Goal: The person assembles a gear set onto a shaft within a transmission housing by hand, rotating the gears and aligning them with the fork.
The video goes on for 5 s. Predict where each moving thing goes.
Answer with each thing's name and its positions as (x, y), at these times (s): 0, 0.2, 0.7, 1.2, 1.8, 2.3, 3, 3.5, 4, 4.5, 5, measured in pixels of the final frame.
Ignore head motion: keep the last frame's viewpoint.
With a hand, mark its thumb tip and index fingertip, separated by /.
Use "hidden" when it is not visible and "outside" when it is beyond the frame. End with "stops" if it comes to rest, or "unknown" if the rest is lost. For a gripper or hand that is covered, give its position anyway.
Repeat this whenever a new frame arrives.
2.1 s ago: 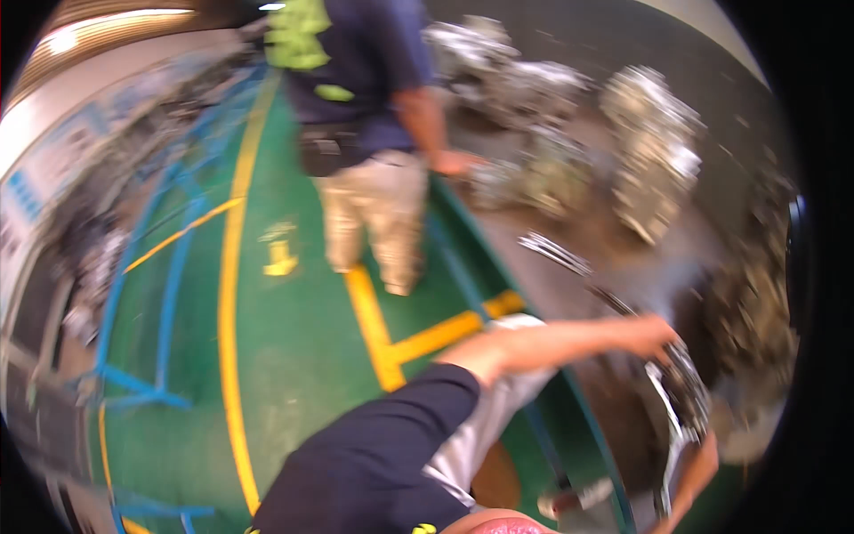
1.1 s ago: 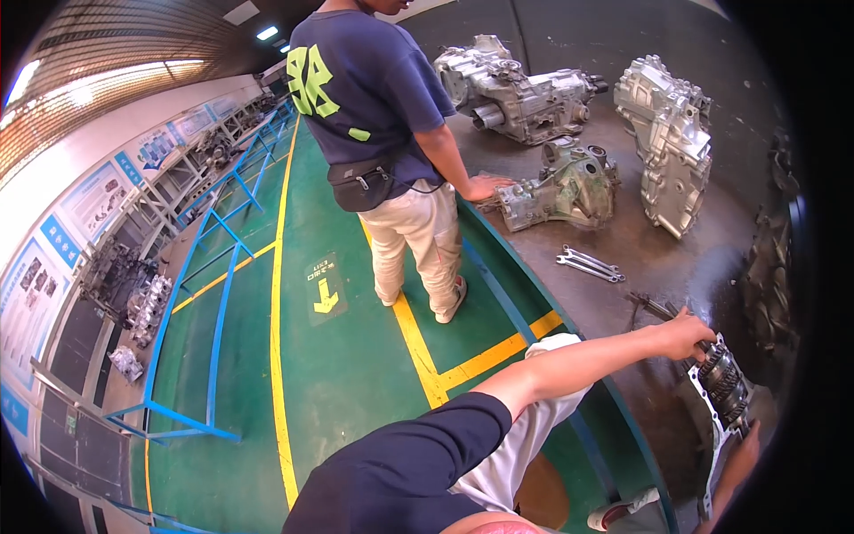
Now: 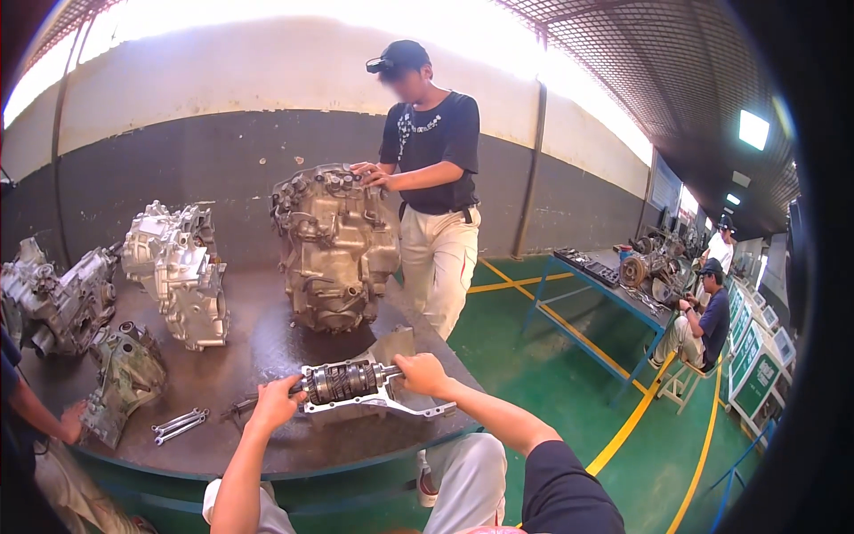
left hand: (303, 395)/(298, 377) (306, 394)/(301, 377) (303, 395)/(301, 380) (304, 391)/(300, 375) (319, 395)/(313, 380) (310, 392)/(305, 378) (301, 391)/(297, 376) (267, 384)/(262, 384) (277, 400)/(269, 391) stops
right hand: (400, 379)/(398, 365) (400, 377)/(400, 364) (403, 377)/(402, 364) (406, 385)/(406, 371) (423, 375)/(416, 358) (418, 367)/(410, 350) (406, 376)/(404, 364) (416, 371)/(412, 357) (415, 363)/(415, 359) (411, 365)/(409, 360) (420, 367)/(416, 355)

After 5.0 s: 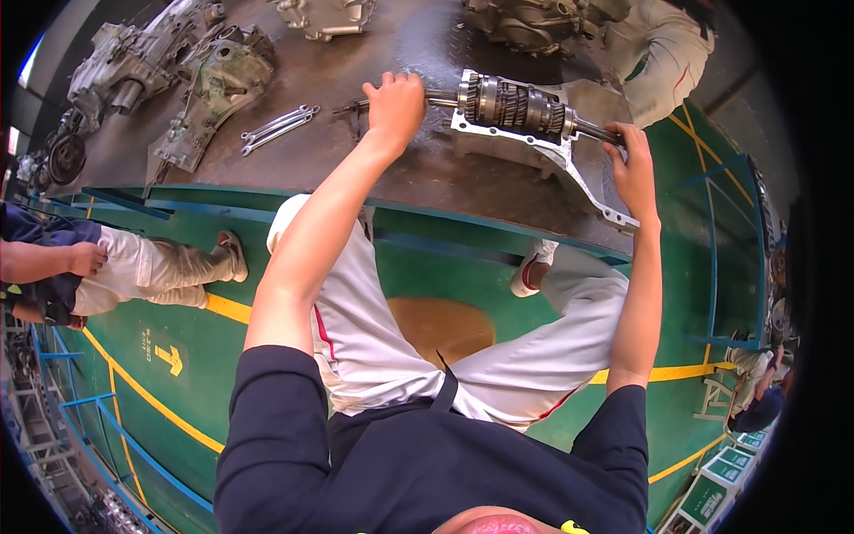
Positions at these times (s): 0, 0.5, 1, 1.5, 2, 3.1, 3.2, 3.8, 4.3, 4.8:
left hand: (420, 101)/(409, 91) (422, 128)/(412, 85) (416, 114)/(413, 85) (433, 114)/(428, 105) (435, 107)/(424, 99) (436, 132)/(419, 86) (435, 132)/(417, 86) (436, 55)/(423, 55) (435, 81)/(425, 83) (436, 102)/(426, 88)
right hand: (609, 147)/(613, 131) (608, 148)/(611, 122) (610, 145)/(608, 127) (627, 157)/(624, 131) (619, 150)/(616, 123) (612, 137)/(612, 115) (609, 117)/(609, 100) (599, 127)/(599, 127) (604, 145)/(603, 126) (624, 153)/(617, 145)

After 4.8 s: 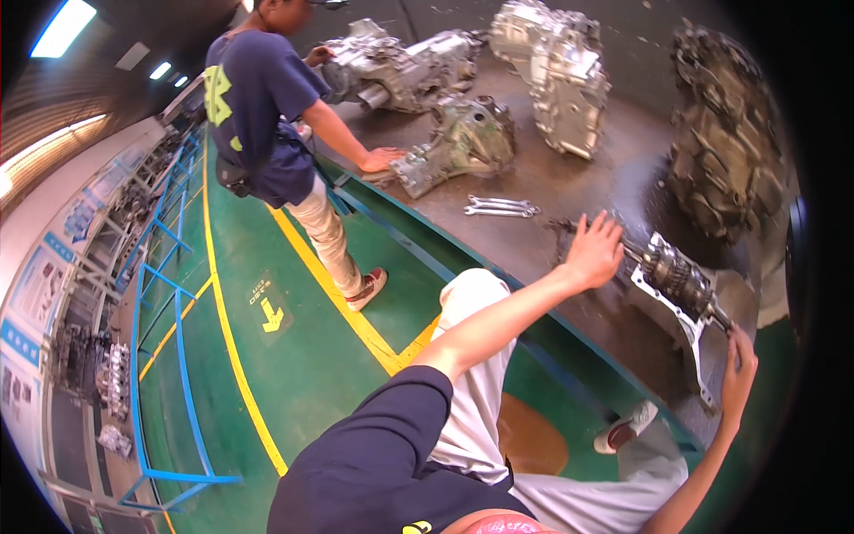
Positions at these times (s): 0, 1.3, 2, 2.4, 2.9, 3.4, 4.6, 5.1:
left hand: (619, 244)/(615, 229) (597, 205)/(593, 219) (598, 205)/(599, 222) (601, 209)/(599, 221) (591, 205)/(592, 210) (582, 205)/(579, 216) (585, 206)/(582, 215) (593, 214)/(590, 222)
right hand: (735, 339)/(733, 330) (727, 331)/(728, 323) (731, 319)/(725, 334) (730, 316)/(727, 324) (716, 328)/(725, 317) (720, 323)/(725, 317) (733, 315)/(731, 317) (730, 315)/(727, 318)

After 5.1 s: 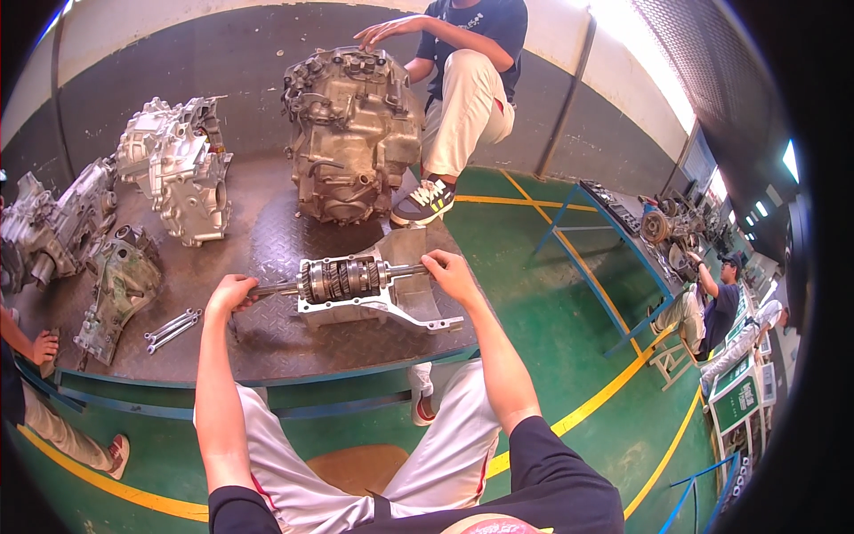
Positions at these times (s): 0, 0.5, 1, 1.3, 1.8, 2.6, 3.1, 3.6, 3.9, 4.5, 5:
left hand: (254, 281)/(256, 288) (264, 281)/(259, 288) (268, 285)/(264, 286) (271, 286)/(266, 286) (272, 289)/(268, 284) (250, 268)/(244, 275) (226, 235)/(249, 238) (203, 243)/(232, 219) (235, 256)/(249, 246) (281, 288)/(268, 290) (281, 298)/(275, 291)
right hand: (424, 259)/(424, 262) (421, 264)/(421, 266) (420, 267)/(418, 265) (418, 271)/(417, 266) (417, 274)/(416, 266) (440, 247)/(434, 256) (446, 233)/(428, 248) (440, 238)/(427, 254) (429, 246)/(421, 256) (417, 278)/(415, 265) (425, 276)/(429, 266)

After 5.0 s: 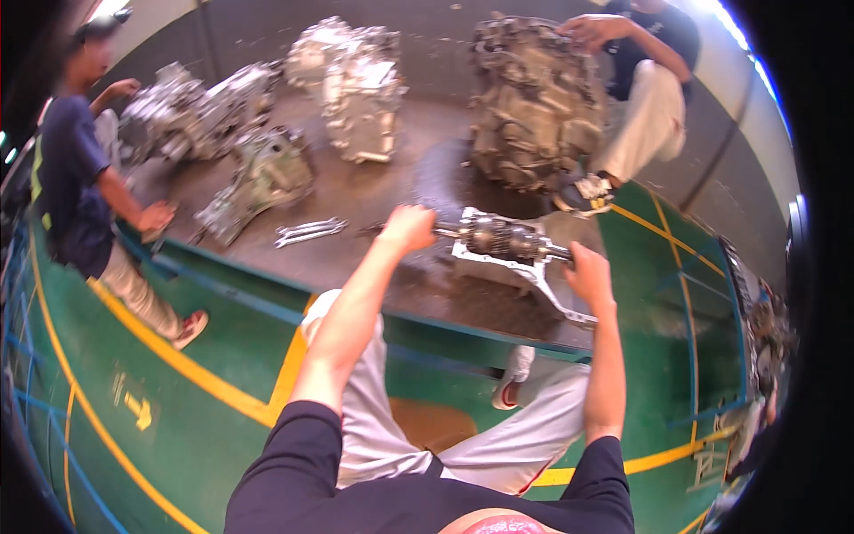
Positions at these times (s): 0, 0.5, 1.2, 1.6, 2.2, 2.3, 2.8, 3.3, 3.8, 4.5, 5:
right hand: (568, 266)/(576, 258) (573, 267)/(579, 260) (558, 261)/(566, 257) (559, 266)/(565, 257) (566, 265)/(568, 250) (567, 267)/(569, 247) (570, 279)/(570, 248) (567, 278)/(569, 248) (564, 263)/(564, 238) (562, 262)/(561, 245) (561, 264)/(561, 249)

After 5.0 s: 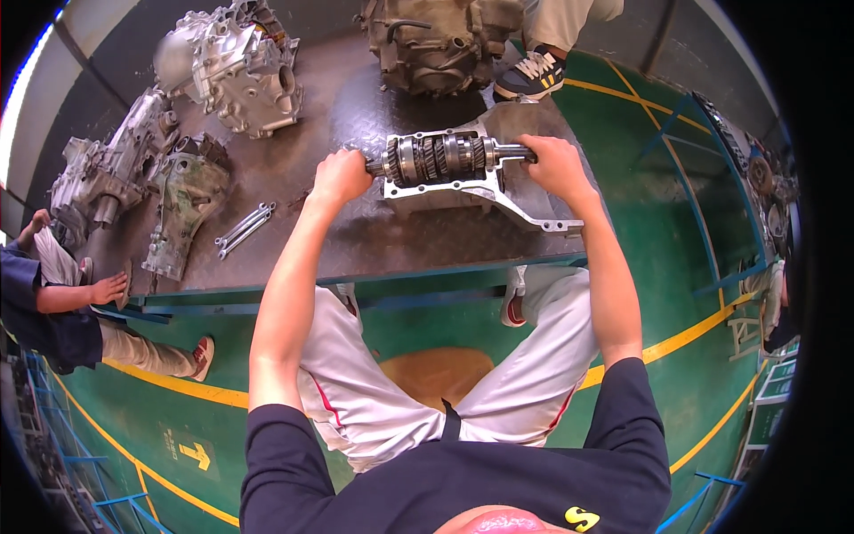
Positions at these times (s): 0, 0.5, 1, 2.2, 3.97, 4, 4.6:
left hand: (363, 176)/(354, 173) (359, 171)/(352, 168) (377, 172)/(372, 169) (360, 173)/(358, 170) (363, 173)/(359, 170) stops

